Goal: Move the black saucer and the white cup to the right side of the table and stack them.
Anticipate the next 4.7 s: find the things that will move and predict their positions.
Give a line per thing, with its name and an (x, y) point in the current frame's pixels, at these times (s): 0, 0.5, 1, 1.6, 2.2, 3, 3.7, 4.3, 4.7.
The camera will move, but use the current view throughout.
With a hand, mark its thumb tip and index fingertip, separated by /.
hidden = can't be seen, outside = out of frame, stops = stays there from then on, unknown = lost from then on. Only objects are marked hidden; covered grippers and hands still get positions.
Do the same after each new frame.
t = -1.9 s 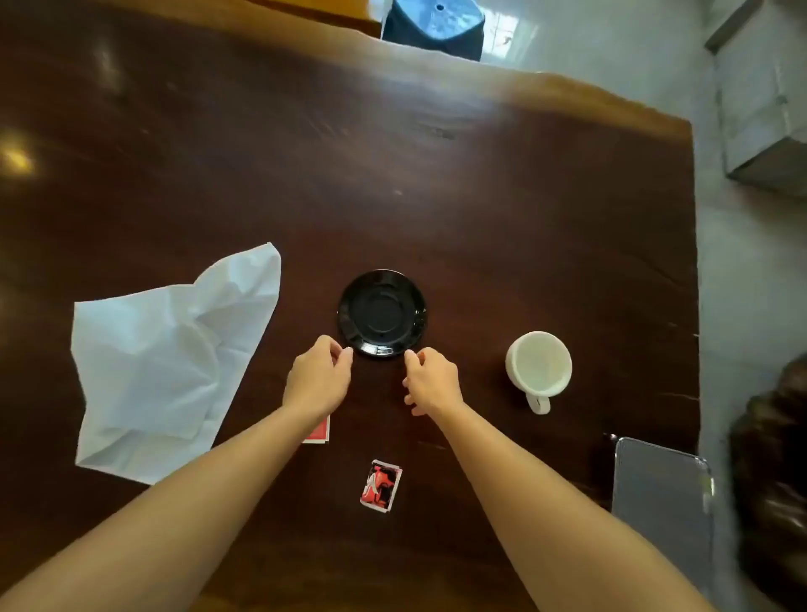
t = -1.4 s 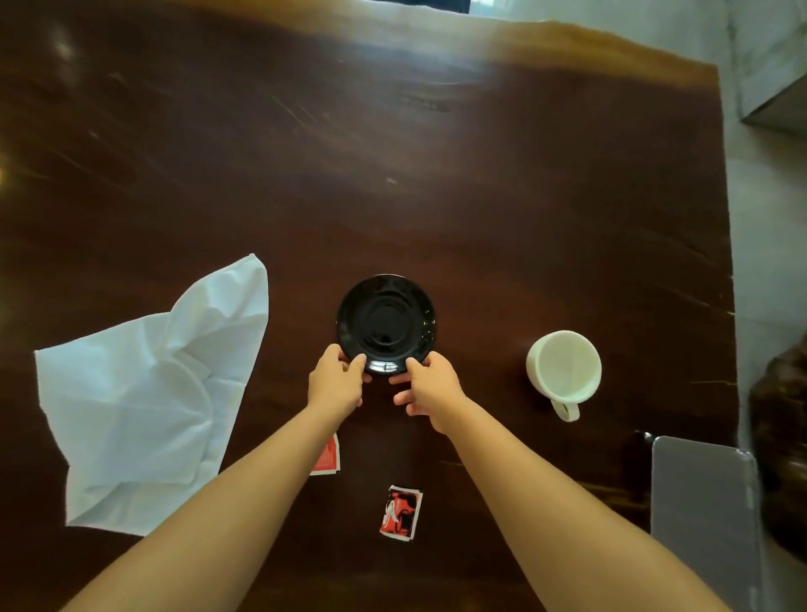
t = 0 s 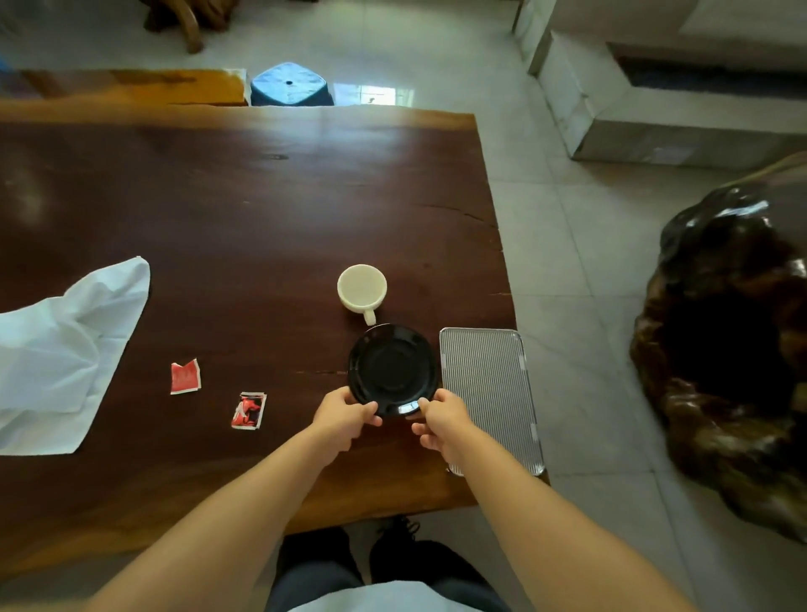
black saucer: (393, 370) (401, 394) stops
left hand: (375, 403)/(371, 398) (379, 422)/(373, 421) (377, 434)/(374, 438) (381, 433)/(377, 439) (380, 429)/(374, 438) (353, 368)/(347, 373) (338, 315)/(329, 314) (344, 311)/(330, 291) (358, 309)/(340, 276)
right hand: (421, 402)/(431, 392) (432, 421)/(429, 419) (426, 430)/(430, 429) (429, 435)/(426, 435) (431, 431)/(430, 436) (393, 362)/(392, 371) (389, 310)/(393, 301) (386, 310)/(392, 275) (366, 306)/(374, 277)

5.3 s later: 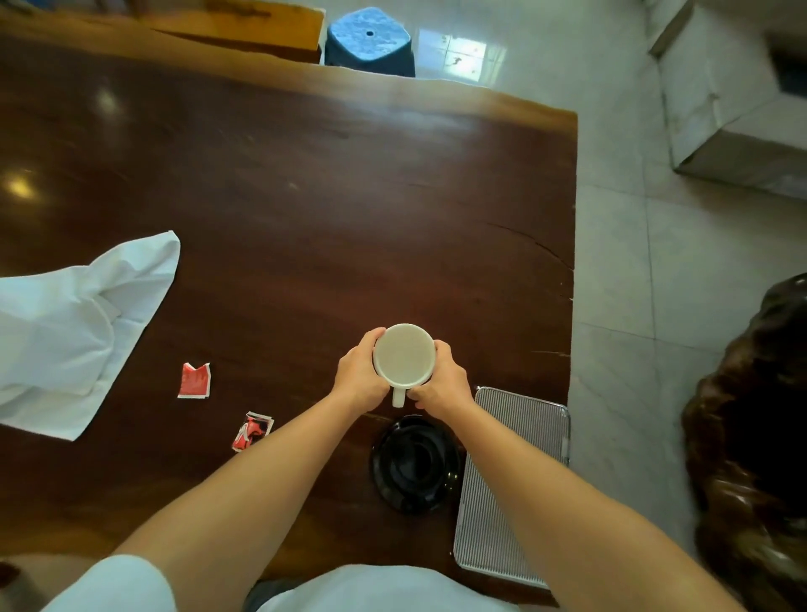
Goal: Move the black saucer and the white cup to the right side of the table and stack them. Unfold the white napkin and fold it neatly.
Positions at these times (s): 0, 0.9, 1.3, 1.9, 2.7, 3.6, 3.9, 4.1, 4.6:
white cup: (405, 356) (418, 464) (416, 471) (417, 463) (410, 457) stops
white napkin: (69, 334) (69, 334) (69, 334) (69, 334) (69, 334) (69, 334) (69, 334) (69, 334) (53, 337)
left hand: (394, 380)/(381, 329) (411, 491)/(399, 432) (405, 497)/(395, 439) (397, 500)/(391, 430) (331, 453)/(331, 447) (109, 425)/(118, 418) (45, 437)/(54, 429) (24, 453)/(36, 439) (34, 445)/(42, 413)
right hand: (402, 385)/(424, 346) (418, 503)/(437, 454) (416, 500)/(439, 457) (423, 489)/(451, 440) (361, 450)/(359, 444) (185, 424)/(185, 427) (101, 440)/(104, 443) (75, 448)/(84, 442) (66, 444)/(68, 429)

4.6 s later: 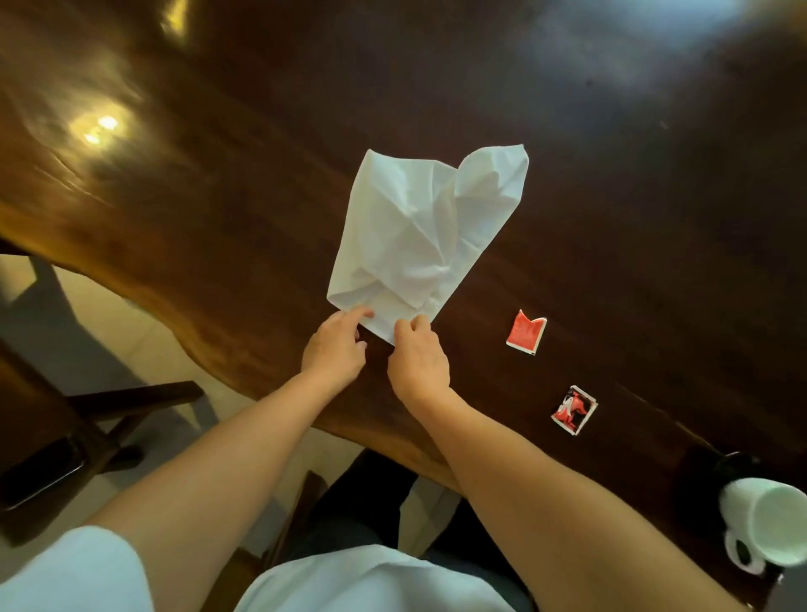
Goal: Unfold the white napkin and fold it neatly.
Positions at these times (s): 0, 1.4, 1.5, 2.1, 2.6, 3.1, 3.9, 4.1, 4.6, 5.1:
white napkin: (416, 240) (614, 140) (632, 142) (668, 129) outside (563, 222) (534, 264) (534, 259) (534, 253) (541, 251)
left hand: (362, 340)/(370, 309) outside outside outside outside (383, 236)/(385, 249) (447, 155)/(443, 166) (449, 152)/(445, 160) (441, 149)/(434, 159) (430, 225)/(412, 198)
right hand: (400, 353)/(400, 337) outside outside outside outside (692, 379)/(674, 374) (681, 281)/(679, 280) (676, 259)/(678, 258) (683, 236)/(676, 246) (606, 290)/(642, 274)

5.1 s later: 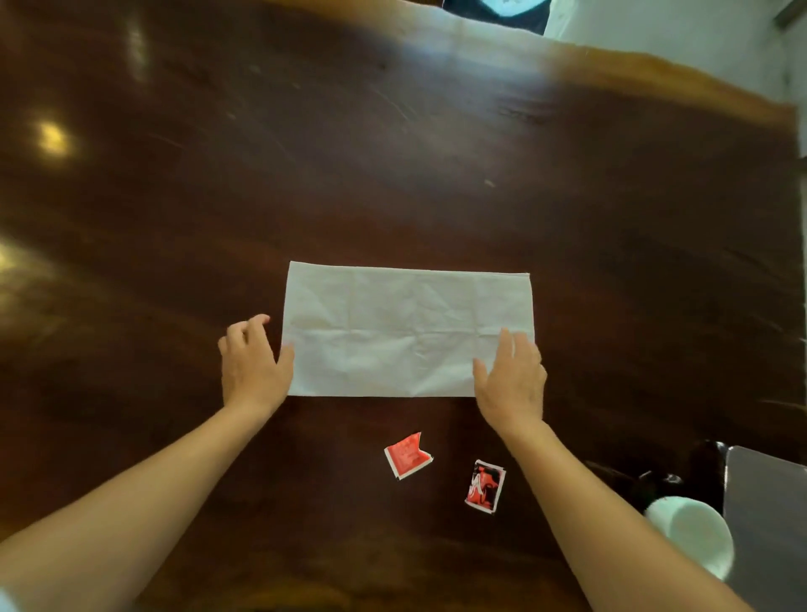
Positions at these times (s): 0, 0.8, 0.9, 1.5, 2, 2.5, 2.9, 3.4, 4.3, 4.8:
white napkin: (409, 333) (409, 332) (409, 333) (406, 336) (341, 324) (338, 340) (336, 341) (337, 338) (342, 331) (346, 334)
left hand: (287, 344)/(263, 321) (343, 355)/(322, 316) (344, 354)/(323, 316) (340, 402)/(314, 354) (336, 402)/(311, 356) (334, 418)/(330, 368) (293, 371)/(296, 379) (278, 387)/(262, 363) (336, 351)/(317, 307) (340, 349)/(314, 306)
right hand: (477, 358)/(505, 331) (483, 351)/(503, 318) (478, 351)/(499, 318) (518, 353)/(515, 357) (327, 307)/(333, 336) (306, 426)/(315, 437) (339, 423)/(340, 429) (373, 431)/(370, 429) (303, 317)/(313, 279) (302, 283)/(299, 250)

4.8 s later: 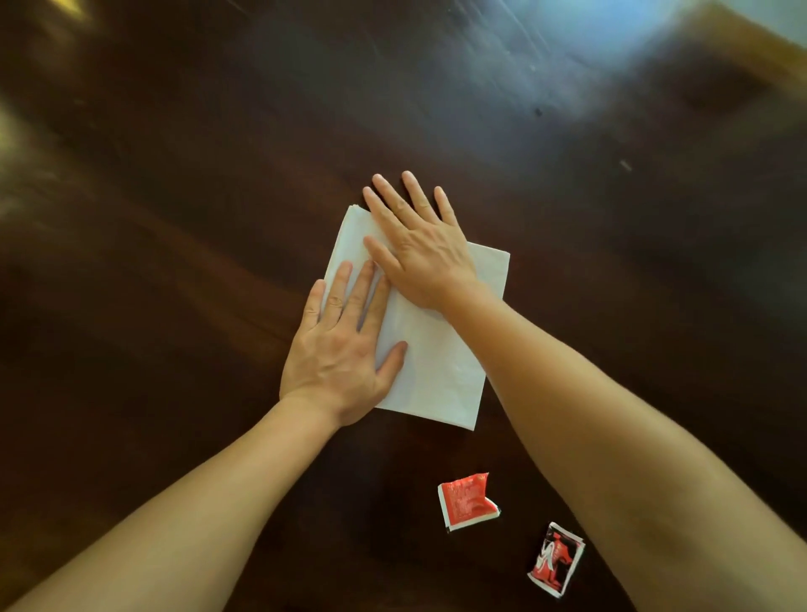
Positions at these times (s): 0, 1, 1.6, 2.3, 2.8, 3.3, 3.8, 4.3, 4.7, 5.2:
white napkin: (414, 318) (394, 336) (379, 382) (381, 387) (377, 392) (379, 385) (382, 379) (386, 380) (392, 376) (390, 353)
left hand: (404, 338)/(380, 270) (379, 398)/(373, 359) (248, 330)/(257, 319) (373, 371)/(353, 317) (308, 369)/(284, 354) (317, 341)/(303, 342) (311, 331)/(290, 352) (375, 364)/(365, 317) (359, 378)/(335, 319) (403, 458)/(371, 389)
right hand: (370, 236)/(372, 191) (456, 282)/(445, 292) (341, 441)/(350, 426) (373, 399)/(407, 341) (473, 396)/(476, 392) (453, 375)/(466, 383) (473, 351)/(474, 360) (392, 364)/(396, 324) (428, 368)/(457, 314) (414, 293)/(442, 224)

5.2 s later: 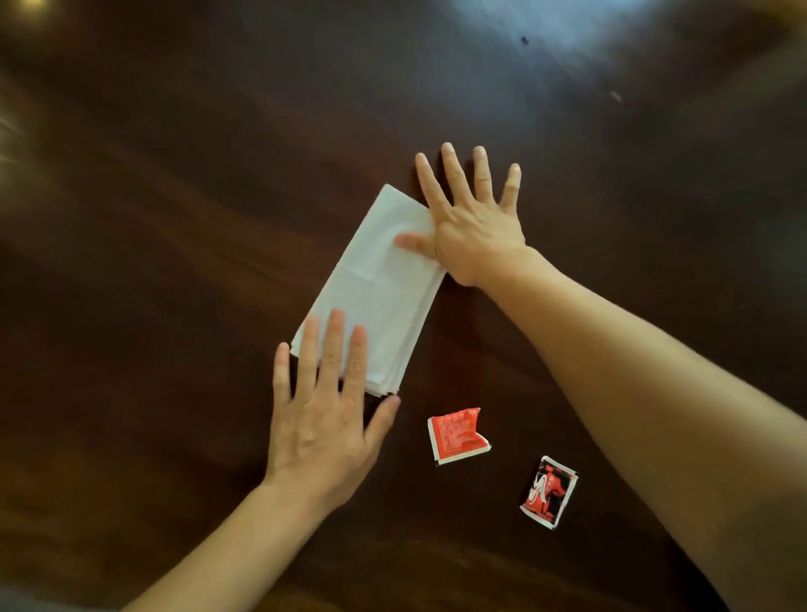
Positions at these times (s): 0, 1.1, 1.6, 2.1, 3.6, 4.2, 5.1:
white napkin: (375, 290) (382, 312) (379, 331) (383, 338) (387, 345) (386, 343) (548, 604)
left hand: (390, 394)/(356, 328) (398, 357)/(393, 298) (319, 348)/(308, 319) (358, 305)/(362, 269) (369, 352)/(351, 286) (367, 350)/(347, 283) (489, 518)/(483, 499)
right hand: (397, 228)/(426, 156) (381, 253)/(368, 252) (383, 364)/(367, 345) (377, 396)/(365, 389) (389, 364)/(398, 282) (383, 363)/(389, 279) outside/(548, 553)

